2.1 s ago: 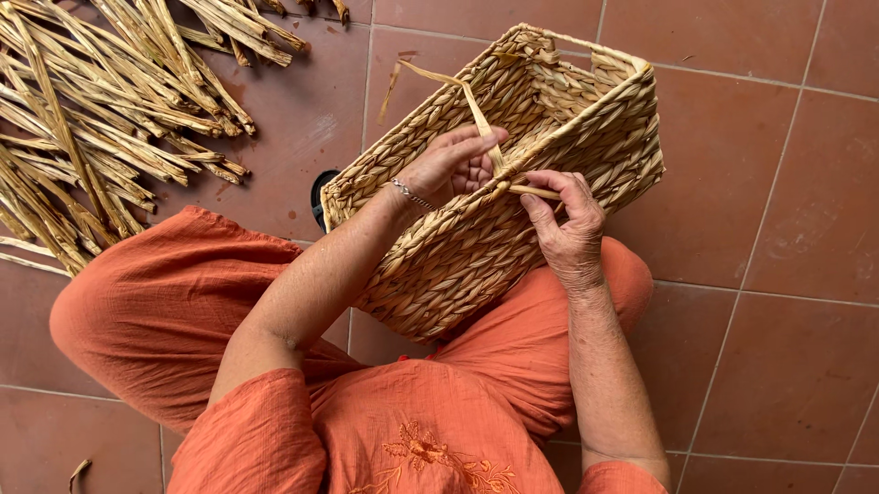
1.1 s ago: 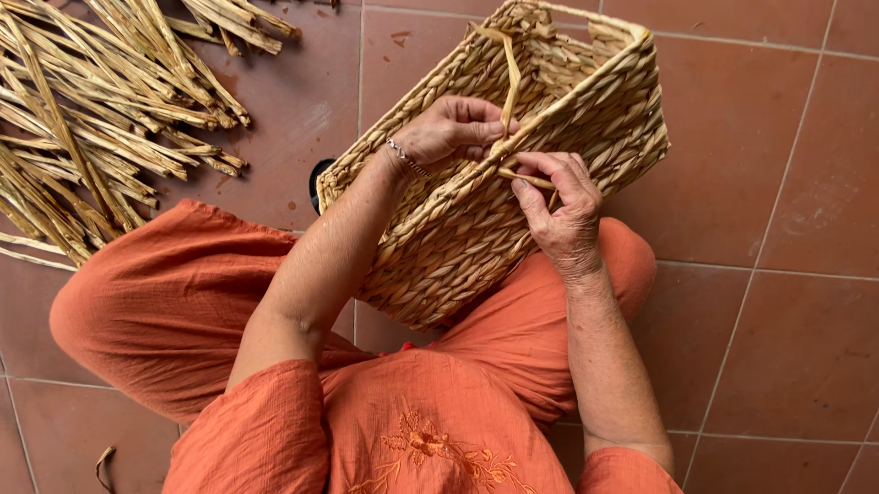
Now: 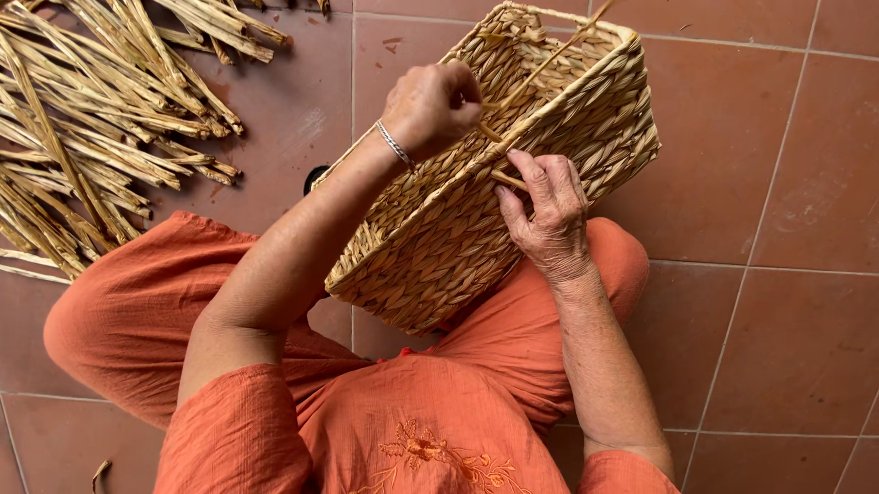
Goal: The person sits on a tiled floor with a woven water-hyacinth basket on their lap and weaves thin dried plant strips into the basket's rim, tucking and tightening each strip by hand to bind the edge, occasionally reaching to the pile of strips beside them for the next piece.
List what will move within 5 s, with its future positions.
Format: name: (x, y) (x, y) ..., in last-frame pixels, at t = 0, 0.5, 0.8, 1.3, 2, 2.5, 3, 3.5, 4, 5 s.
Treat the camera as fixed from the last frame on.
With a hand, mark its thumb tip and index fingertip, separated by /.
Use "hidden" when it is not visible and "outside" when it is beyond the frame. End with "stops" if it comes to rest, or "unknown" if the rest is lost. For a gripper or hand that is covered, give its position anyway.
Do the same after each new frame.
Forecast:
long dried plant strip: (519, 91) (544, 67) (513, 81) (509, 151) (534, 149) (621, 231) (700, 135) (605, 147) stops
short dried plant strip: (511, 180) (508, 181) (510, 181) (518, 189) (529, 199) (529, 199) (529, 199) (529, 199) (520, 190) (511, 182)
left hand: (469, 99)/(473, 103) (492, 127)/(495, 121) (501, 125)/(506, 133) (524, 108)/(516, 145) (495, 165)/(476, 108) (500, 162)/(501, 144) (496, 159)/(492, 151) (495, 131)/(503, 139) (500, 130)/(507, 138) (511, 133)/(512, 134)
right hand: (502, 188)/(511, 152) (499, 191)/(509, 154) (499, 193)/(511, 156) (514, 160)/(526, 147) (576, 156)/(567, 160) (698, 278)/(695, 281) (861, 152)/(853, 142) (563, 217)/(538, 212) (541, 160)/(543, 139) (518, 152)/(527, 145)

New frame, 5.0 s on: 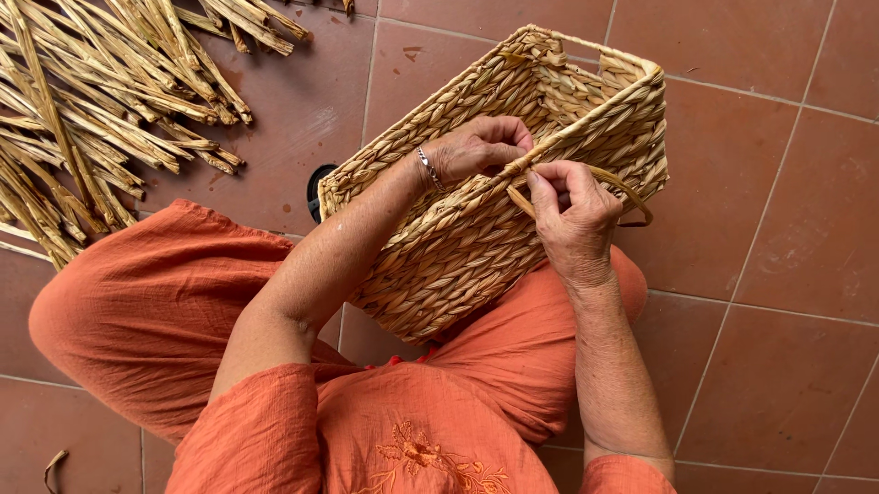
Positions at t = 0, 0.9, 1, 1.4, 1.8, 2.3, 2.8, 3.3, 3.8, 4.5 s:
long dried plant strip: (613, 181) (553, 170) (554, 169) (544, 164) (542, 163) (549, 158) (544, 160) (543, 160) (639, 228) (571, 157)
short dried plant strip: (522, 200) (495, 126) (506, 127) (512, 83) (547, 76) (552, 63) (514, 119) (545, 134) (554, 140) (605, 149)
left hand: (525, 152)/(525, 153) (456, 91)/(466, 97) (467, 93)/(481, 112) (521, 130)/(518, 136) (536, 124)/(528, 124) (537, 110)/(543, 107) (546, 77)/(549, 78) (537, 137)/(535, 136) (538, 130)/(547, 121) (524, 166)/(525, 149)
right hand: (534, 172)/(543, 166) (537, 171)/(555, 172) (538, 170)/(556, 171) (527, 168)/(550, 170) (531, 164)/(551, 168) (538, 157)/(557, 160) (542, 172)/(551, 150) (547, 154)/(555, 149) (551, 151)/(556, 147) (650, 162)/(648, 156)

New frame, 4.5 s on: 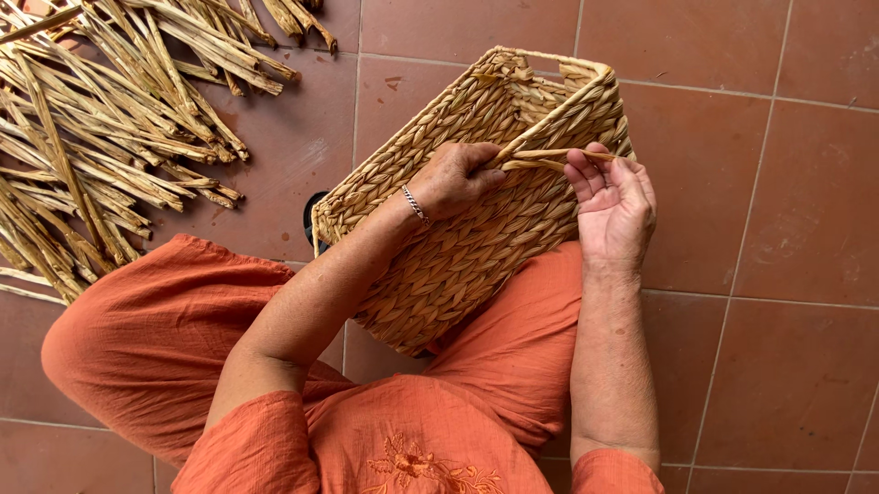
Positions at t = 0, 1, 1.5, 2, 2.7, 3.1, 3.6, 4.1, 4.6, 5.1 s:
woven rectangular basket: (475, 198) (427, 196) (443, 188) (435, 187) stops
long dried plant strip: (547, 165) (534, 194) (595, 200) (638, 311) (526, 166) (530, 168) (540, 170) (542, 180) (488, 163) (464, 145)
short dried plant strip: (563, 152) (492, 205) stops
left hand: (504, 177)/(505, 162) (469, 191)/(449, 187) (501, 165)/(492, 172) (504, 179)/(496, 176) (490, 173)/(501, 174) (506, 176)/(517, 174) (506, 182)/(516, 180) (507, 183)/(515, 180) (454, 110)/(447, 100) (474, 106)/(439, 157)
right hand: (620, 162)/(618, 158) (579, 205)/(590, 211) (684, 247)/(676, 240) (717, 321)/(750, 305) (499, 214)/(497, 206) (499, 215)/(493, 208) (500, 209)/(506, 202) (503, 204)/(508, 187) (497, 220)/(509, 221) (496, 204)/(508, 205)

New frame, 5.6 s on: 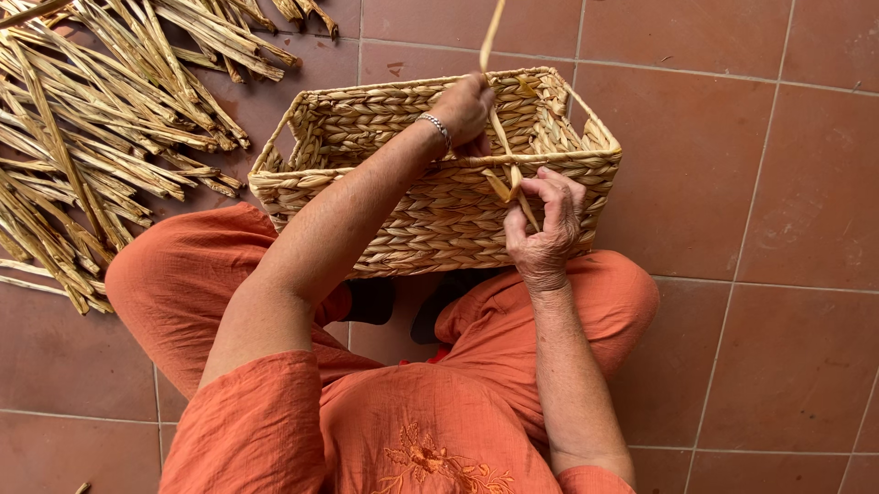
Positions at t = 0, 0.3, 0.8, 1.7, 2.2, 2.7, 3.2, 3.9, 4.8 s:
long dried plant strip: (494, 121) (463, 92) (550, 91) (598, 128) (578, 124) (585, 130) (570, 126) (583, 226) (644, 220)
left hand: (496, 85)/(497, 94) (475, 78)/(475, 107) (533, 148)/(531, 145) (512, 155)/(511, 150) (529, 171)/(528, 170) (524, 169)/(527, 173) (536, 159)/(534, 165) (512, 186)/(514, 159) (510, 176)/(512, 167)
right hand: (514, 200)/(529, 181) (518, 207)/(512, 189) (521, 210)/(517, 193) (517, 205)/(528, 181) (519, 200)/(526, 185) (522, 195)/(530, 186) (525, 191)/(541, 182) (586, 250)/(596, 247) (720, 255)/(745, 251)

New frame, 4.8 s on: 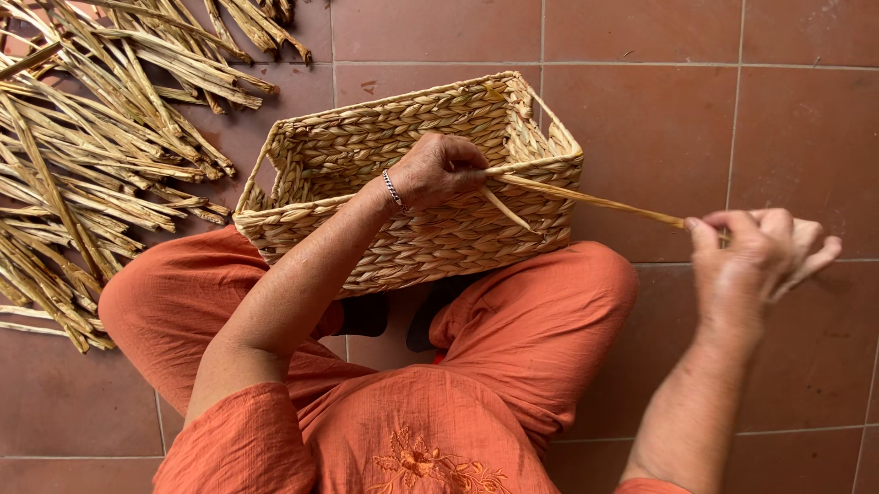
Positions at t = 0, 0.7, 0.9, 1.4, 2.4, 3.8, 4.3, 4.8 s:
long dried plant strip: (604, 203) (580, 193) (580, 193) (580, 193) (580, 193) (556, 178) hidden hidden
short dried plant strip: (510, 211) (516, 193) (508, 188) (511, 167) (506, 182) (534, 134) (519, 160) (519, 162)
left hand: (485, 177)/(487, 169) (498, 169)/(497, 168) (499, 169)/(499, 169) (503, 165)/(509, 166) (506, 172)/(506, 174) (525, 143)/(525, 144) (517, 154)/(515, 157) (522, 159)/(518, 159)
right hand: (694, 234)/(716, 227) (523, 203)/(526, 192) (517, 185)/(521, 175) (509, 185)/(516, 169) (504, 189)/(520, 185) (528, 194)/(548, 195) (523, 177)/(551, 188) (521, 179)/(553, 175)

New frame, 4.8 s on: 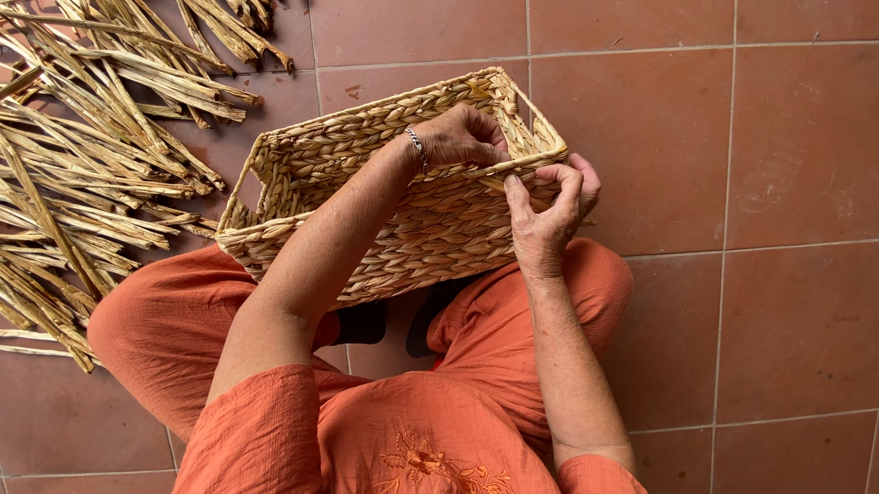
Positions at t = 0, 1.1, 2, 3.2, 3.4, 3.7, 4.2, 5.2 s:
long dried plant strip: hidden (539, 200) (539, 156) (564, 147) (563, 141) (568, 144) (566, 141) (509, 101)
left hand: (510, 159)/(507, 159) (510, 169)/(498, 167) (509, 180)/(500, 168) (508, 170)/(520, 164) (512, 167)/(519, 165) (515, 172)/(520, 172) (511, 156)/(513, 160) (516, 132)/(508, 158)
right hand: (510, 181)/(542, 175) (541, 209)/(565, 198) (506, 202)/(505, 193) (514, 188)/(514, 173) (513, 182)/(515, 170) (511, 186)/(522, 181) (518, 182)/(526, 175) (519, 186)/(533, 184)

